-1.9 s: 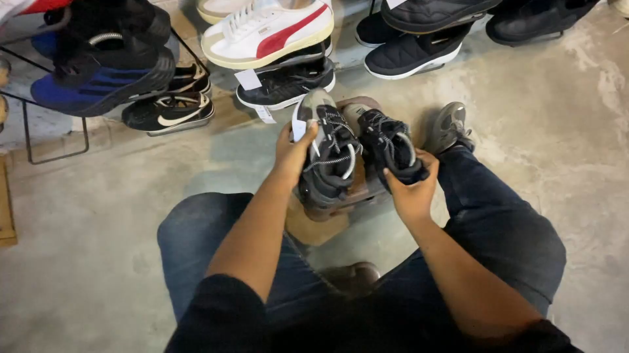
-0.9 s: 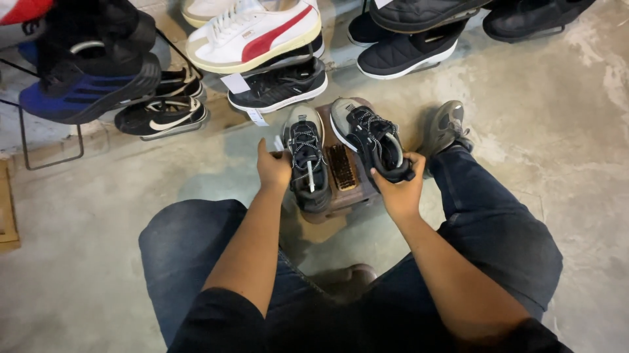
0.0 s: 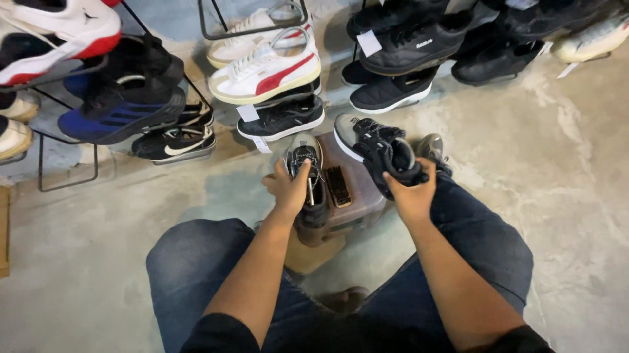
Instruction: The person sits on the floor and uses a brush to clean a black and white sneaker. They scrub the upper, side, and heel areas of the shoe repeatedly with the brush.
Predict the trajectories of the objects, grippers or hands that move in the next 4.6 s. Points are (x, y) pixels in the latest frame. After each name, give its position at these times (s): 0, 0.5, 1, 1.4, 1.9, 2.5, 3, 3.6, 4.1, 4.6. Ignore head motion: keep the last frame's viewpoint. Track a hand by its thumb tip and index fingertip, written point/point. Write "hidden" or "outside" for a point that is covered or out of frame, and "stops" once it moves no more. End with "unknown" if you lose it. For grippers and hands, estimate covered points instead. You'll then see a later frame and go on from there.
black and grey sneaker with white sole: (379, 153) (357, 217) (324, 191) (312, 182) (308, 180) (341, 199) (343, 200) (265, 179) (264, 168) (234, 173)
black and grey sneaker with paper tag: (309, 178) (258, 204) stops
left hand: (307, 160)/(282, 161) (295, 194)/(311, 157) (292, 171)/(323, 183) (272, 172)/(302, 172) (268, 168)/(296, 163) (136, 185)/(124, 175) (144, 167)/(148, 167) (235, 150)/(262, 163) (228, 151)/(257, 140) (185, 162)/(225, 142)
right hand: (385, 176)/(415, 162) (404, 228)/(407, 166) (411, 114)/(396, 106) (442, 209)/(437, 209) (498, 208)/(504, 229) (359, 191)/(362, 175) (360, 190)/(365, 178) (337, 173)/(327, 165) (442, 198)/(439, 201) (437, 213)/(443, 210)

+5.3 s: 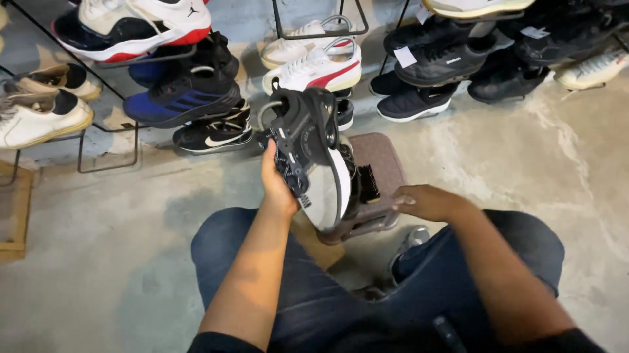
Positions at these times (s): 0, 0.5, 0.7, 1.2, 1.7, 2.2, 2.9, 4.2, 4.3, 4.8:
black and grey sneaker with white sole: (313, 157) (335, 148) (335, 147) (338, 148) (339, 151) (345, 136) (334, 118) (336, 130) stops
wooden shoe brush with black bristles: (368, 183) (368, 183) (372, 180) (374, 179) (387, 163) (408, 139) (377, 166) (375, 141) (372, 152) (378, 136)
left hand: (273, 132)/(299, 127) (310, 128)/(322, 130) (309, 126)/(321, 130) (312, 126)/(328, 131) (315, 137)/(333, 141) (342, 139)/(333, 126) (338, 114)/(329, 110) (357, 128)/(320, 102) (355, 130)/(327, 108) (358, 130)/(330, 109)
right hand: (396, 205)/(394, 198) (369, 210)/(382, 190) (370, 203)/(384, 183) (376, 203)/(384, 186) (386, 163)/(394, 158) (413, 134)/(415, 123) (375, 170)/(378, 145) (372, 156)/(368, 147) (368, 165)/(364, 157) (373, 148)/(370, 137)

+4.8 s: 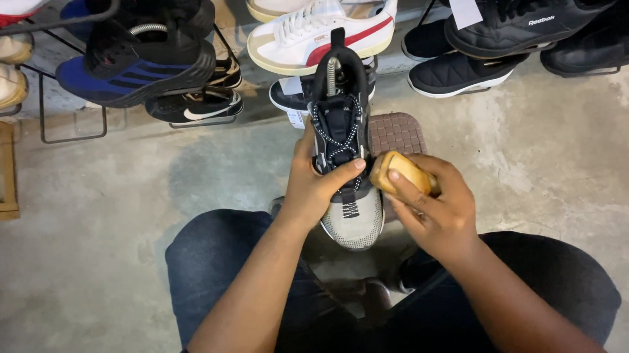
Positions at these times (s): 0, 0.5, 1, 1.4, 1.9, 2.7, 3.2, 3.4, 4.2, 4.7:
black and grey sneaker with white sole: (344, 152) (338, 145) (348, 154) (347, 153) (343, 142) (335, 137) (352, 146) (356, 153) (367, 162) (358, 154)
wooden shoe brush with black bristles: (403, 176) (394, 198) (397, 189) (399, 188) (396, 225) (402, 212) (397, 214) (411, 181) (411, 197) (400, 196)
left hand: (373, 162)/(335, 111) (366, 155)/(334, 109) (366, 164)/(349, 120) (364, 159)/(353, 121) (344, 140)/(343, 123) (329, 128)/(333, 123) (345, 143)/(346, 142) (353, 150)/(350, 142) (358, 173)/(360, 137) (364, 170)/(360, 130)
right hand: (393, 183)/(389, 174) (384, 209)/(380, 204) (385, 204)/(386, 191) (388, 201)/(390, 184) (395, 248)/(391, 235) (394, 235)/(392, 218) (386, 235)/(385, 221) (400, 197)/(404, 177) (400, 218)/(402, 204) (391, 214)/(390, 204)

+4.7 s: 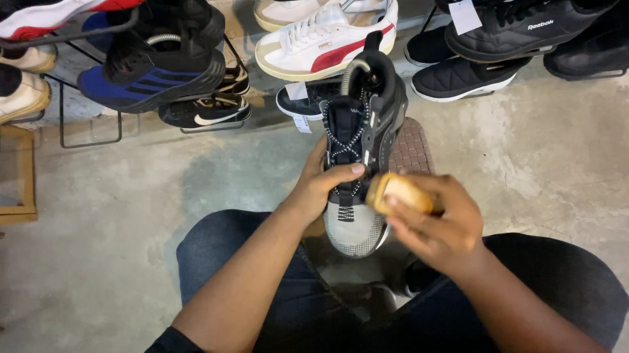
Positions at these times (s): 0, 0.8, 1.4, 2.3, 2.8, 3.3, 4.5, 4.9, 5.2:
black and grey sneaker with white sole: (361, 155) (354, 150) (355, 148) (375, 166) (380, 182) (380, 183) (380, 175) (385, 187) (387, 189)
wooden shoe brush with black bristles: (401, 195) (410, 179) (396, 233) (405, 217) (395, 222) (423, 186) (425, 180) (439, 180) (443, 176)
left hand: (366, 170)/(362, 132) (362, 163)/(352, 128) (335, 157)/(350, 138) (364, 151)/(372, 164) (377, 196)/(384, 168) (371, 190)/(383, 165) (368, 180)/(382, 159) (375, 199)/(387, 174) (376, 201)/(387, 176)
right hand: (392, 212)/(391, 202) (400, 196)/(399, 181) (389, 255)/(387, 240) (397, 238)/(395, 217) (383, 237)/(381, 236) (410, 205)/(410, 194) (412, 196)/(414, 187) (423, 199)/(425, 187) (427, 196)/(431, 192)

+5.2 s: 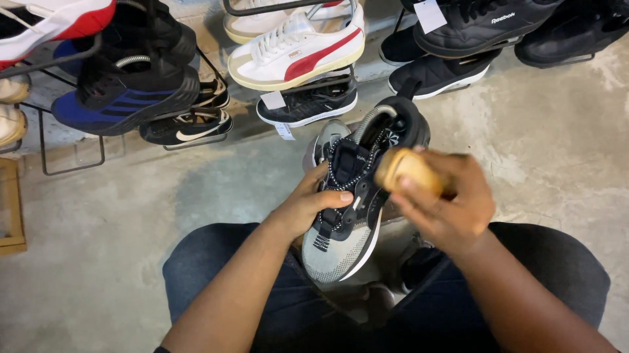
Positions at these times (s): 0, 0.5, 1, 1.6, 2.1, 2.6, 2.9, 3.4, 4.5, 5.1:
black and grey sneaker with white sole: (361, 190) (361, 193) (360, 187) (354, 180) (349, 171) (340, 165) (337, 167) (337, 163) (344, 167) (343, 165)
wooden shoe brush with black bristles: (410, 174) (431, 168) (394, 200) (412, 165) (393, 185) (379, 215) (390, 187) (382, 215) (385, 181) (379, 196)
left hand: (351, 203)/(361, 177) (355, 208)/(364, 183) (345, 196)/(355, 173) (340, 177)/(351, 161) (330, 165)/(341, 149) (321, 148)/(336, 156) (308, 151)/(324, 160) (309, 148)/(323, 160) (333, 176)/(339, 151) (330, 171)/(338, 151)
right hand: (397, 194)/(400, 190) (413, 193)/(425, 179) (385, 218)/(383, 216) (399, 185)/(404, 171) (386, 206)/(388, 197) (373, 237)/(372, 231) (381, 208)/(382, 199) (375, 236)/(371, 228) (379, 201)/(379, 192) (372, 211)/(372, 207)

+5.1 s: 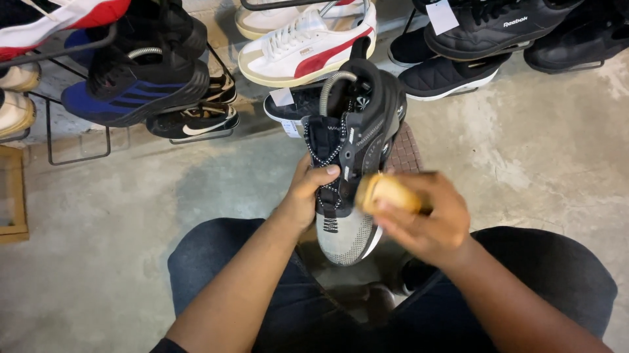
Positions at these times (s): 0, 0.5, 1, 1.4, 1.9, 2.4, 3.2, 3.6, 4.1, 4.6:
black and grey sneaker with white sole: (354, 164) (359, 176) (355, 174) (357, 176) (362, 177) (364, 174) (367, 186) (367, 182) (367, 179) (372, 179)
wooden shoe brush with black bristles: (389, 195) (413, 170) (396, 173) (386, 183) (390, 186) (375, 210) (393, 184) (401, 173) (421, 160) (425, 165)
left hand: (341, 169)/(348, 149) (328, 172)/(342, 168) (342, 144)/(347, 154) (353, 151)/(351, 162) (354, 157)/(352, 166) (360, 157)/(359, 166) (365, 161)/(362, 180) (355, 148)/(363, 171) (346, 149)/(364, 164) (349, 148)/(367, 168)
right hand: (382, 211)/(382, 206) (426, 173)/(428, 131) (397, 186)/(406, 144) (374, 200)/(376, 185) (379, 204)/(383, 192) (367, 223)/(361, 220) (383, 198)/(387, 189) (385, 186)/(392, 174) (406, 170)/(415, 147) (409, 180)/(422, 162)

